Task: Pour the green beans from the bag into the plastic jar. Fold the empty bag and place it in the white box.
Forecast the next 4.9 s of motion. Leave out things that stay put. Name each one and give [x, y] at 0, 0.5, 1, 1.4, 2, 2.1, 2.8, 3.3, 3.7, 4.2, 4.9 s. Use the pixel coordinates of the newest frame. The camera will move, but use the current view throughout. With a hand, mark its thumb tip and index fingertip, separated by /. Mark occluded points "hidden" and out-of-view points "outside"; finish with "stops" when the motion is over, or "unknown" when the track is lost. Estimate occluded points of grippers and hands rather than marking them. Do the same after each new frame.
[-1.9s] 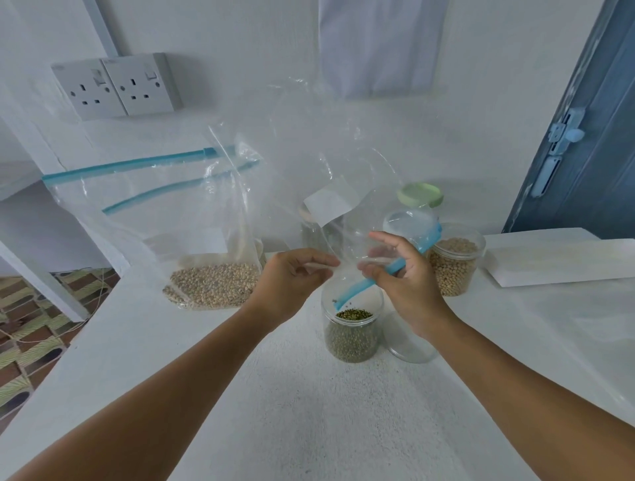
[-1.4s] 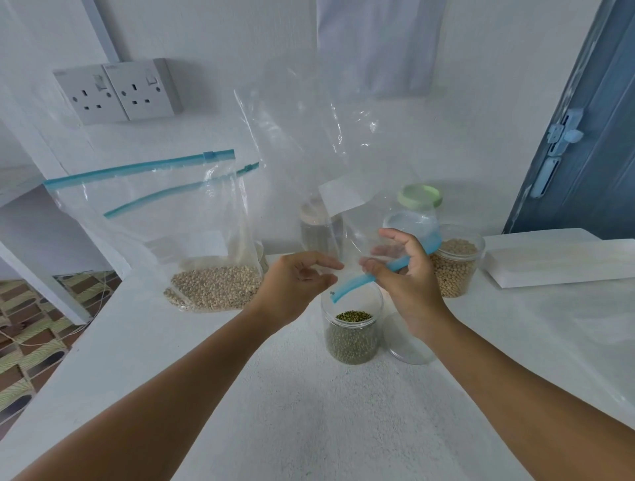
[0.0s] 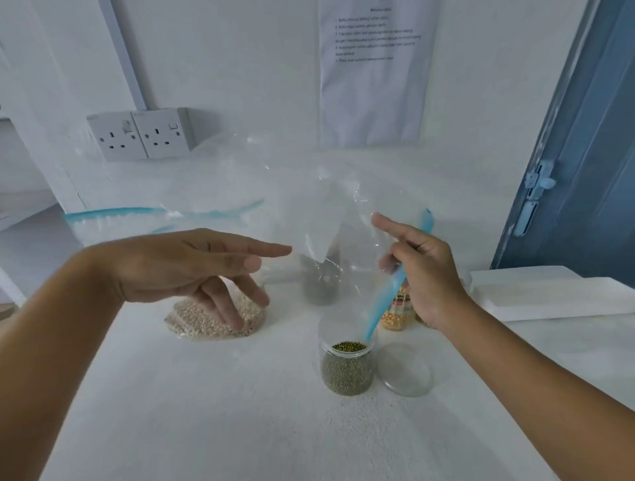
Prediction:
empty clear zip bag: [308, 233] [336, 270] [329, 312] [320, 298] [354, 299] [382, 298] [583, 360] [634, 365] outside outside outside
long white box: [554, 298] [554, 298] [554, 298] [554, 298] [554, 298] [554, 298] [554, 298] [554, 298] [554, 298] [554, 298] [562, 282]
left hand: [264, 272]/[282, 252] [296, 270]/[284, 284] [361, 242]/[354, 257] [324, 239]/[337, 230] [323, 216]/[334, 206] [336, 221]/[344, 206] [482, 293]/[485, 278] [516, 291]/[519, 279] [557, 340]/[556, 328] [553, 348]/[528, 323] [541, 296]/[543, 288]
right hand: [391, 249]/[375, 220] [418, 255]/[394, 241] [401, 259]/[378, 262] [401, 249]/[386, 236] [428, 256]/[422, 238] [450, 259]/[443, 241] [594, 302]/[579, 290] [628, 299]/[615, 290] outside outside outside

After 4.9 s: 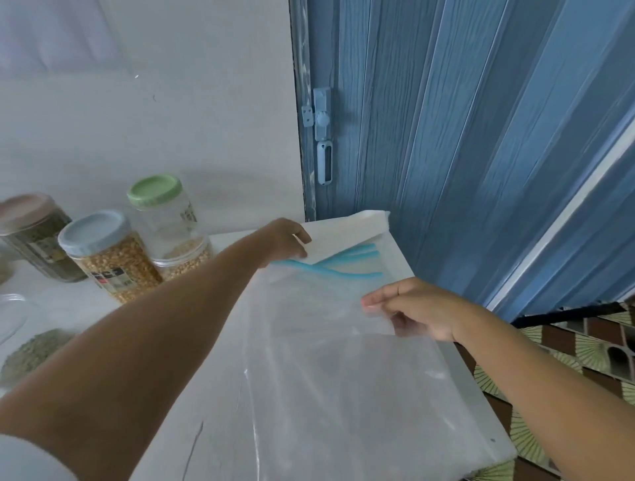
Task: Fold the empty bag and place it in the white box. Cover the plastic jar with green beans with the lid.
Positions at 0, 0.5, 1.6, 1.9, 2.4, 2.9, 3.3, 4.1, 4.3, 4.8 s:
empty clear zip bag: [352, 367] [355, 355] [355, 380] [346, 379] [345, 378] [346, 346] stops
long white box: [327, 238] [313, 223] [321, 253] stops
clear round lid: [108, 360] [108, 360] [108, 360] [108, 360] [108, 360] [108, 360] [108, 360] [103, 353] [114, 353] [13, 308]
left hand: [301, 255]/[308, 246] [295, 223]/[307, 209] [334, 366]/[321, 306] [345, 436]/[326, 341] [342, 433]/[324, 340] [302, 350]/[288, 319] [133, 302]/[93, 254] outside outside outside
right hand: [375, 311]/[363, 303] [389, 293]/[368, 288] [337, 346]/[343, 310] [339, 372]/[345, 321] [340, 372]/[346, 321] [336, 318]/[345, 282] [169, 295]/[197, 243] [48, 404]/[120, 312] [67, 404]/[135, 328] outside/[1, 277]

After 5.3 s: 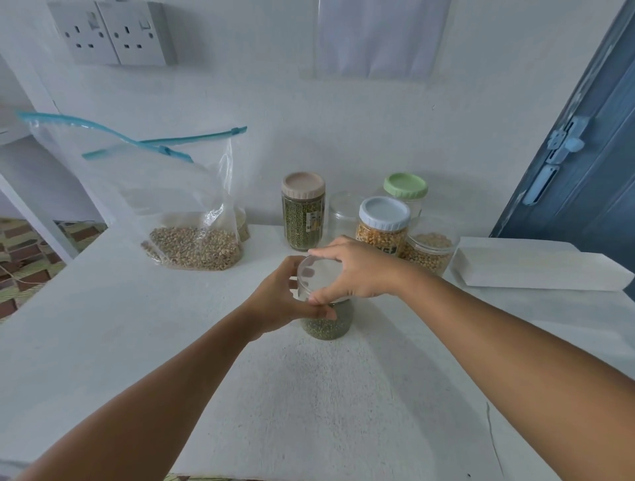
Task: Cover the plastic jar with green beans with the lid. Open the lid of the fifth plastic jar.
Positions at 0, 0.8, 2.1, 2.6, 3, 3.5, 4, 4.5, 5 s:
short clear jar of green beans: [325, 303] [328, 301] [294, 265] [297, 259] [299, 260] [296, 252] stops
clear round lid: [322, 276] [329, 275] [293, 239] stops
corn jar with blue lid: [382, 232] [382, 232] [382, 232] [382, 232] [378, 240] [414, 273] [416, 274] [415, 273] [384, 257]
empty clear plastic jar: [343, 218] [343, 218] [343, 218] [343, 218] [343, 218] [343, 218] [354, 221] [355, 275] [339, 297]
clear round lid: [345, 201] [345, 201] [345, 201] [345, 201] [345, 201] [345, 201] [355, 202] [358, 250] [340, 271]
left hand: [334, 314]/[316, 263] [335, 314]/[315, 264] [297, 275]/[280, 237] [300, 273]/[295, 226] [300, 271]/[302, 235] [320, 264]/[304, 228] [356, 232]/[355, 207] [361, 267]/[366, 250] [340, 301]/[349, 270]
right hand: [308, 301]/[309, 245] [325, 272]/[341, 254] [269, 249]/[316, 233] [326, 232]/[345, 207] [367, 235]/[374, 206] [411, 274]/[413, 238] [416, 272]/[418, 235] [415, 273]/[417, 237] [384, 256]/[379, 222]

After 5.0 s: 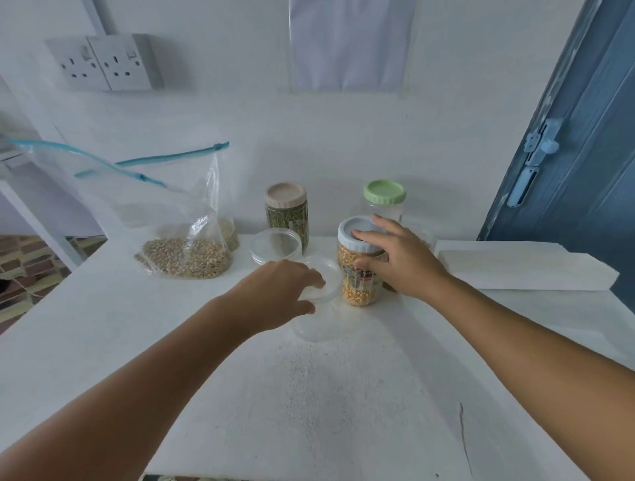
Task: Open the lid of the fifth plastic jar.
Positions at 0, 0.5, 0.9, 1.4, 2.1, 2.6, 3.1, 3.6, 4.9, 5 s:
corn jar with blue lid: [361, 262] [332, 229] [331, 224] stops
empty clear plastic jar: [316, 301] [317, 301] [318, 302] [318, 304] [324, 309] [318, 314] stops
clear round lid: [316, 277] [316, 277] [316, 277] [317, 282] [324, 287] [314, 290] stops
left hand: [313, 305]/[324, 275] [315, 303]/[325, 275] [315, 304]/[326, 275] [328, 321]/[301, 275] [326, 328]/[317, 276] [305, 330]/[311, 282] [306, 332]/[311, 280] stops
right hand: [357, 261]/[353, 228] [333, 229]/[329, 201] [333, 221]/[337, 187] [300, 301]/[327, 253] [317, 313]/[327, 254] [291, 307]/[310, 256] [285, 303]/[318, 256] [289, 310]/[307, 254] [292, 312]/[307, 254] [286, 307]/[311, 254]

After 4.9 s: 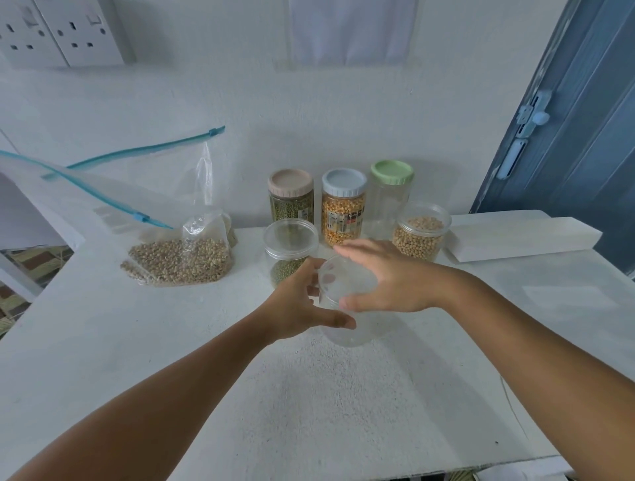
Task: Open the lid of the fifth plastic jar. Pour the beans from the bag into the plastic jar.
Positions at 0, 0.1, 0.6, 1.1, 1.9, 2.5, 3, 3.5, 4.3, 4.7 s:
clear round lid: [348, 281] [348, 281] [347, 278] [421, 267] [398, 316] stops
zip bag of pale beans: [154, 228] [154, 228] [154, 228] [154, 228] [154, 228] [154, 228] [140, 213] [156, 234] [154, 248] [154, 246]
left hand: [352, 324]/[336, 271] [353, 325]/[337, 271] [354, 325]/[339, 266] [353, 322]/[337, 270] [352, 329]/[335, 267] [119, 284]/[114, 276] [48, 178]/[40, 174] [52, 174]/[42, 165] [163, 138]/[165, 115] [160, 142]/[166, 134]
right hand: [339, 308]/[335, 243] [330, 303]/[338, 243] [337, 314]/[325, 241] [416, 270]/[432, 250] [414, 281]/[425, 261] [218, 264]/[206, 250] [186, 177]/[171, 167] [217, 158]/[197, 154] [203, 145]/[196, 143] [209, 150]/[201, 150]

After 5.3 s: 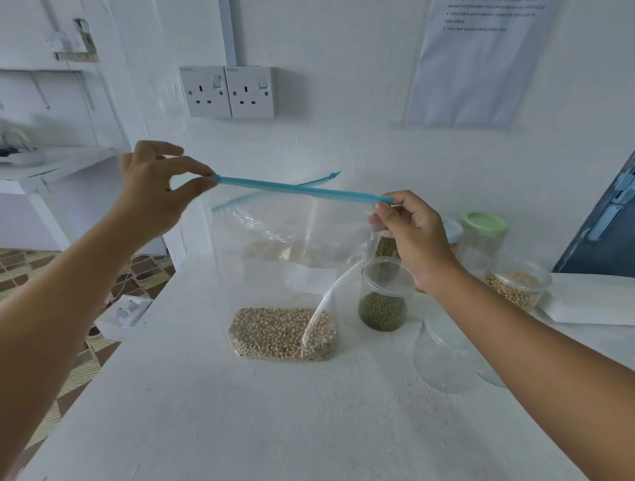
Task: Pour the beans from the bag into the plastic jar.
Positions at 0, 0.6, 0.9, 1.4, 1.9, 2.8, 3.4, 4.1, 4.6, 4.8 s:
zip bag of pale beans: [288, 273] [287, 273] [288, 277] [303, 282] [299, 283] [292, 268] [319, 291] [343, 312] [340, 303] [318, 290]
left hand: [210, 180]/[209, 172] [227, 191]/[230, 182] [237, 200]/[219, 172] [289, 206]/[299, 226] [289, 216]/[291, 231] [227, 166]/[224, 176] [308, 216]/[326, 224] [300, 313]/[300, 311] [276, 305]/[286, 299] [248, 274]/[256, 265]
right hand: [381, 205]/[376, 205] [314, 203]/[317, 199] [320, 212]/[319, 216] [316, 239]/[325, 238] [302, 239]/[309, 242] [328, 166]/[330, 173] [334, 161]/[313, 163] [385, 242]/[354, 233] [380, 232]/[362, 220] [386, 233]/[362, 216]

